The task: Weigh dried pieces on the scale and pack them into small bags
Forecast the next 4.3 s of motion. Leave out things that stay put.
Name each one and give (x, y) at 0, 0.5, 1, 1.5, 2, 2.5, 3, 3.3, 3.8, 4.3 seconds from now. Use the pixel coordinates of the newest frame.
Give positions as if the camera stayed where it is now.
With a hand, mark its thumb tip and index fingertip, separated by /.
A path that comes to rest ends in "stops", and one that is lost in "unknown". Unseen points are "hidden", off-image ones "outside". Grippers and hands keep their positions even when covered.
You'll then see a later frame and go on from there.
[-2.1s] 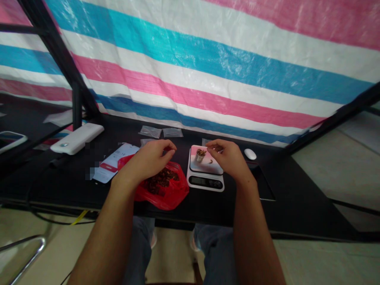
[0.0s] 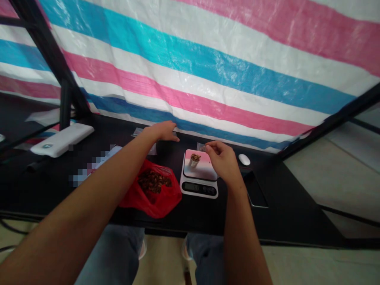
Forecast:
small clear plastic cup: (194, 161) (194, 161) (194, 161) (193, 162) (193, 164) (195, 165) (191, 162) (192, 158) (202, 155) (200, 161)
small clear zip bag: (170, 128) (172, 123) (175, 159) (179, 161) (180, 164) (181, 164) (180, 164) (180, 161) (177, 154) (175, 150)
left hand: (178, 140)/(177, 130) (182, 121)/(179, 109) (183, 169)/(183, 149) (188, 168)/(187, 148) (189, 172)/(192, 152) (190, 173)/(192, 153) (191, 171)/(192, 147) (191, 166)/(190, 141) (184, 150)/(180, 134) (180, 152)/(174, 135)
right hand: (206, 146)/(204, 147) (209, 149)/(206, 148) (193, 165)/(196, 157) (192, 165)/(190, 160) (191, 171)/(185, 166) (192, 171)/(186, 164) (188, 161)/(181, 159) (189, 159)/(189, 150) (201, 160)/(198, 148) (200, 158)/(201, 150)

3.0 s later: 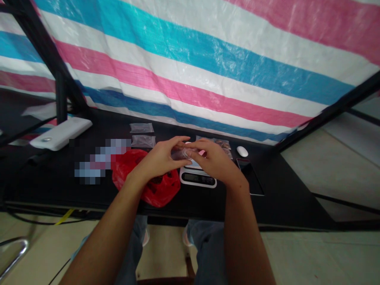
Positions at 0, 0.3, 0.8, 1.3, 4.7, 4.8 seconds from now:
small clear plastic cup: (191, 153) (191, 148) (201, 146) (199, 153) stops
small clear zip bag: (180, 154) (179, 151) (176, 145) (174, 142) (174, 145) (174, 145)
left hand: (190, 162)/(191, 139) (190, 156)/(189, 132) (184, 141)/(179, 126) (180, 144)/(174, 127) (150, 174)/(157, 173) (150, 172)/(156, 174)
right hand: (187, 152)/(181, 150) (189, 149)/(188, 141) (200, 151)/(197, 140) (200, 150)/(200, 142) (159, 171)/(157, 172) (164, 169)/(159, 174)

